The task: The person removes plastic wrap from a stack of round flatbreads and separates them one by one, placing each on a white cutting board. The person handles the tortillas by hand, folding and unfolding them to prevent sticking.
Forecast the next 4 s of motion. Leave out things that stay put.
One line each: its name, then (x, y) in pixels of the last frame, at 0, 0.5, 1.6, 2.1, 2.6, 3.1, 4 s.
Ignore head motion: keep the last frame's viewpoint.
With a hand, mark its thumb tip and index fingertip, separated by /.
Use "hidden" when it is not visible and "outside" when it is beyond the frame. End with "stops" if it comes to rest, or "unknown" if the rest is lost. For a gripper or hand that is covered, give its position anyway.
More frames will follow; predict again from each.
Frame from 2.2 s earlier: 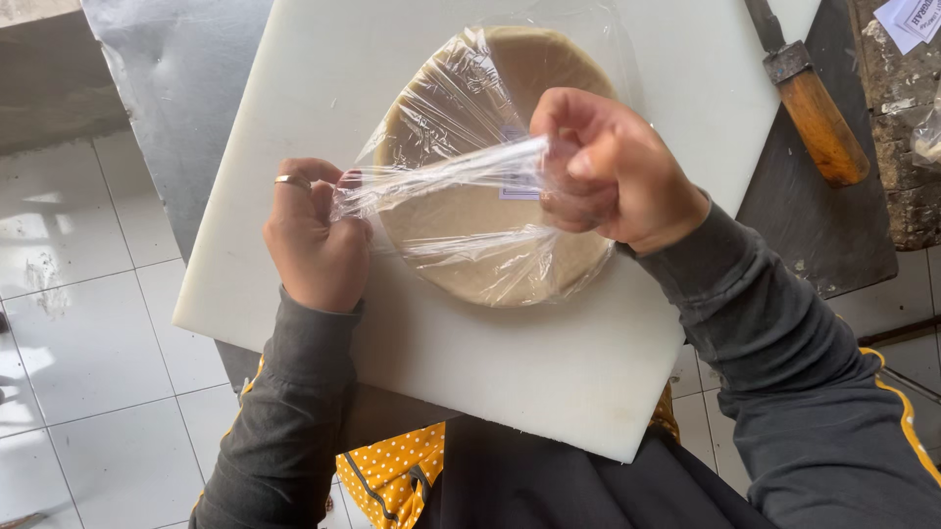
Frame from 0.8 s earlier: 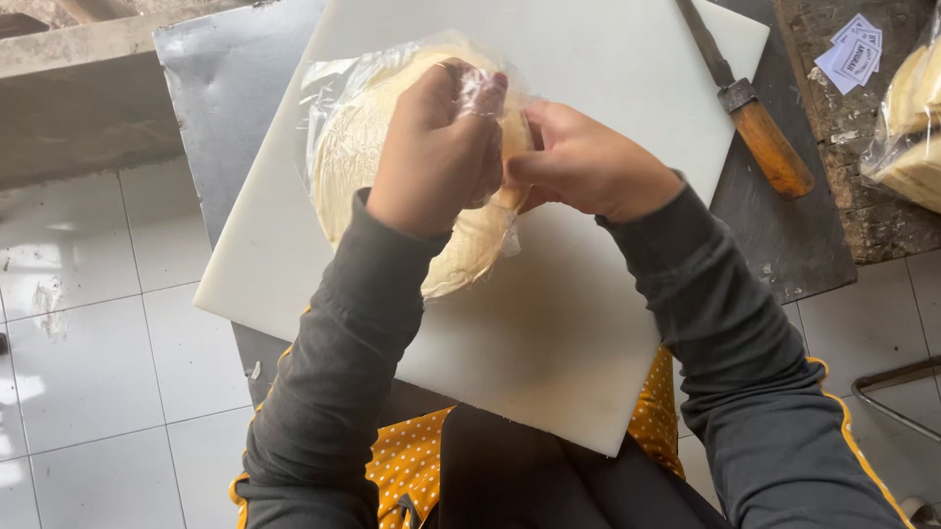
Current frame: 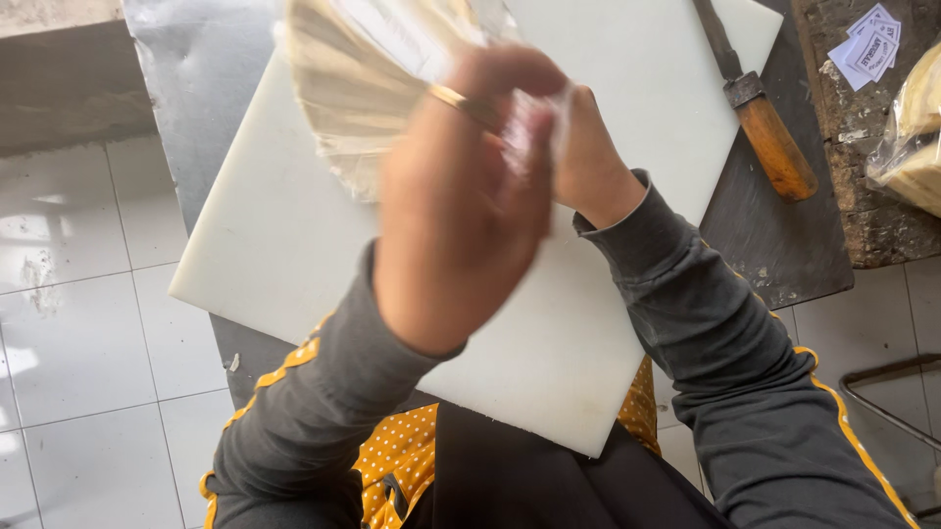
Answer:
clear plastic bag: (426, 66) hidden (460, 80) (437, 79) (323, 88) (249, 99) (510, 172)
thick stack of round flatbreads: (390, 81) (419, 100) (447, 65) (524, 49) (693, 130) (562, 191) (574, 197)
right hand: (502, 134)/(492, 104) (511, 110)/(493, 64) (563, 80)/(567, 45) (657, 25)/(671, 1) (776, 88)/(759, 78) (601, 121)/(585, 59) (623, 264)/(674, 167)

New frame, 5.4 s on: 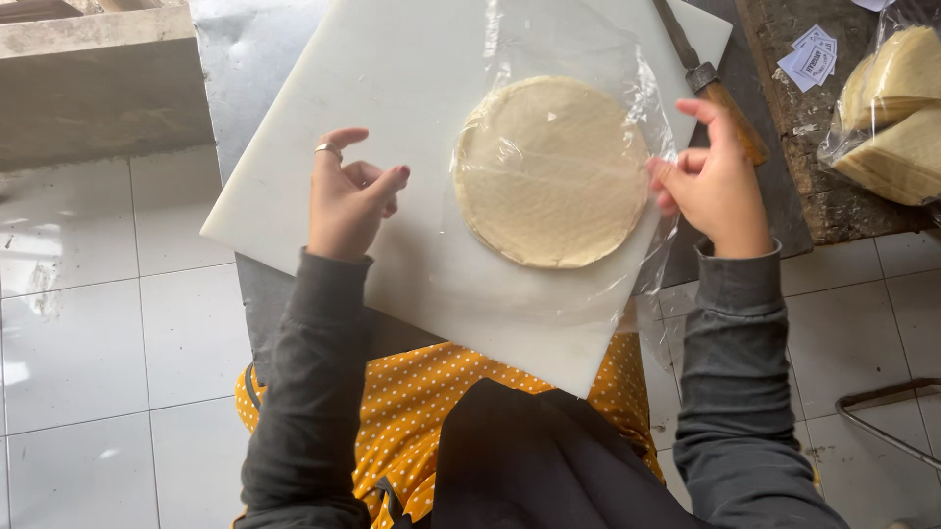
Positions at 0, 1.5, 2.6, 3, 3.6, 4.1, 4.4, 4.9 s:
clear plastic bag: (551, 169) (486, 182) (478, 205) (451, 228) (490, 358) (549, 394) (505, 312) (511, 337)
left hand: (409, 167)/(371, 134) (334, 8)/(323, 12) (417, 350)/(440, 321) (446, 381)/(441, 383) (428, 496)/(413, 481) (480, 423)/(469, 405) (425, 347)/(422, 363) (461, 392)/(418, 350)
right hand: (645, 165)/(676, 108) (475, 397)/(474, 381) (598, 371)/(614, 293) (588, 391)/(577, 312) (586, 357)/(579, 344) (619, 317)/(619, 326) (610, 298)/(625, 319) (617, 335)/(614, 333)

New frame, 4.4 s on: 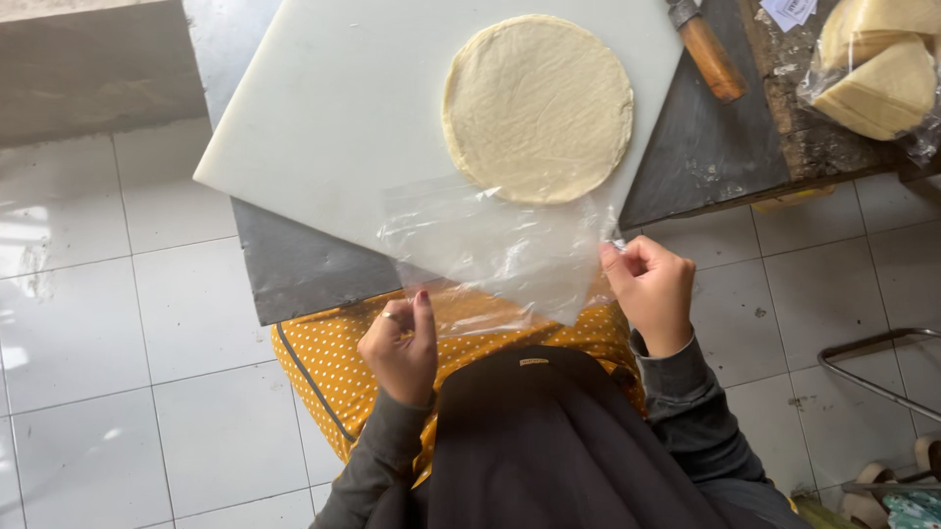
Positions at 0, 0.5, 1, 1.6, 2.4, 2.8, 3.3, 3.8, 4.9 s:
clear plastic bag: (500, 253) (506, 278) (740, 214) outside outside outside outside outside hidden
thick stack of round flatbreads: (538, 109) (538, 109) (538, 109) (538, 109) (524, 112) (448, 164) (465, 159) (423, 62) outside
white cutting board: (459, 91) (459, 91) (459, 91) (459, 91) (421, 76) (380, 116) (423, 122) (397, 95) (397, 95)
knife with wooden handle: (685, 15) (685, 15) (685, 15) (685, 15) outside (667, 130) (697, 80) (686, 42) (686, 42)
left hand: (422, 298)/(419, 314) (458, 339)/(415, 296) (579, 339)/(590, 279) (423, 185)/(403, 171) (489, 100)/(441, 74) (442, 108)/(421, 67) (459, 93)/(439, 58) (356, 13)/(357, 5) (442, 30)/outside
right hand: (604, 244)/(619, 266) (611, 282)/(609, 284) (729, 255)/(720, 202) outside outside (650, 155)/(690, 144) (676, 99)/(717, 88) (522, 31)/outside outside

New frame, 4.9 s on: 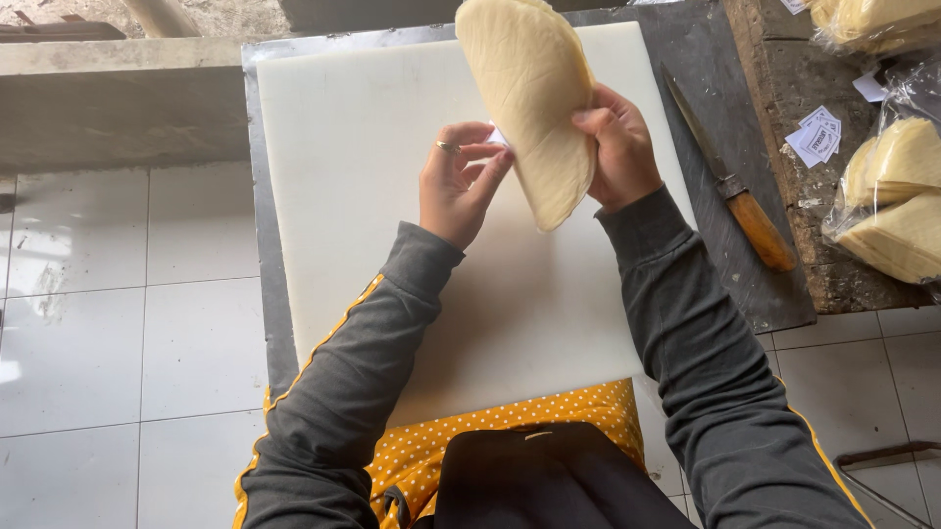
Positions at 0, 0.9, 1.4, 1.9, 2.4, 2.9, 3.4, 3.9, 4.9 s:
thick stack of round flatbreads: (529, 103) (569, 128) (502, 154) (521, 140) (514, 152) (519, 155) (530, 155) (570, 129) (348, 67)
thin stack of round flatbreads: hidden hidden hidden hidden hidden hidden (461, 148) (491, 157) (554, 278)
small white paper label: (498, 138) (562, 387) stops
left hand: (507, 157)/(490, 128) (445, 309)/(514, 312) (424, 137)/(441, 136) (446, 147)/(463, 151) (484, 176)/(463, 149) (491, 186)/(473, 150) (460, 161)/(460, 131) (447, 169)/(450, 138) (511, 267)/(523, 277)
right hand: (582, 117)/(553, 86) (661, 95)/(618, 61) (568, 109)/(565, 79) (459, 211)/(485, 180) (495, 184)/(492, 181) (499, 163)/(496, 166) (501, 160)/(500, 166) (615, 119)/(601, 89) outside

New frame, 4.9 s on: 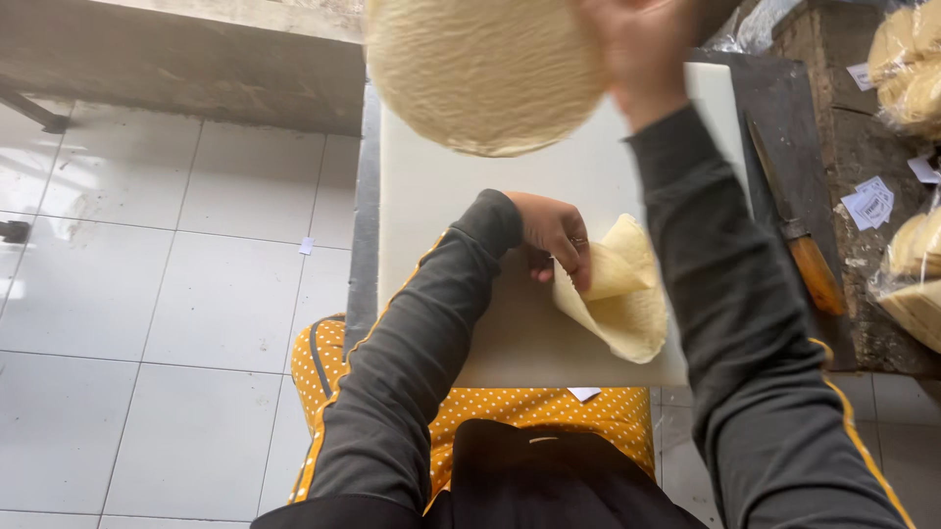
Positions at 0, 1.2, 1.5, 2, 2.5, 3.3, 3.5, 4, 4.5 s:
thick stack of round flatbreads: (485, 51) (463, 107) stops
thin stack of round flatbreads: (615, 291) (583, 188) (582, 185) (577, 181) stops
left hand: (574, 273)/(582, 284) (544, 150)/(544, 134) (608, 228)/(596, 214) (619, 205)/(605, 202) (603, 198)/(603, 202) (596, 201)/(594, 204) (589, 196)/(585, 199) (591, 197)/(603, 182) (613, 203)/(603, 199)
right hand: outside (634, 171)/(624, 155) (661, 187)/(658, 146) (627, 197)/(619, 197) (625, 205)/(618, 200) (634, 200)/(631, 198) (631, 194)/(634, 189) (627, 200)/(625, 185) (624, 190)/(613, 191)

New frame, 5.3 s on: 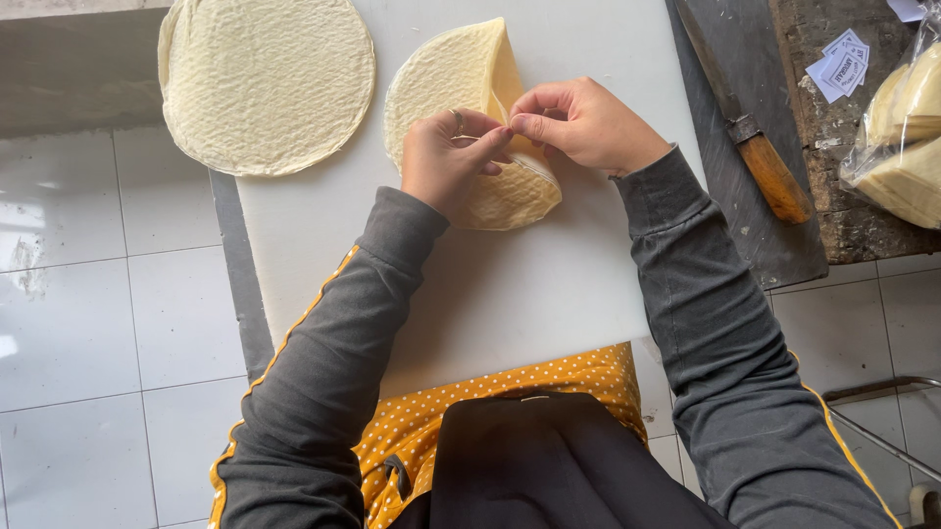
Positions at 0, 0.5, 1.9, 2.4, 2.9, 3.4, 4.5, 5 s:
thin stack of round flatbreads: (468, 123) (467, 125) (467, 126) (464, 124) (466, 126) (479, 126) (491, 145) (481, 136)
left hand: (506, 130)/(500, 131) (498, 131)/(497, 135) (508, 139)/(488, 136) (493, 133)/(497, 102) (513, 165)/(500, 91) (466, 146)/(471, 56) (486, 129)/(486, 88) (446, 107)/(447, 82)
right hand: (517, 123)/(511, 130) (516, 128)/(514, 133) (506, 127)/(521, 112) (519, 91)/(534, 95) (520, 138)/(521, 108) (552, 108)/(530, 86) (523, 119)/(515, 99) (559, 85)/(554, 76)

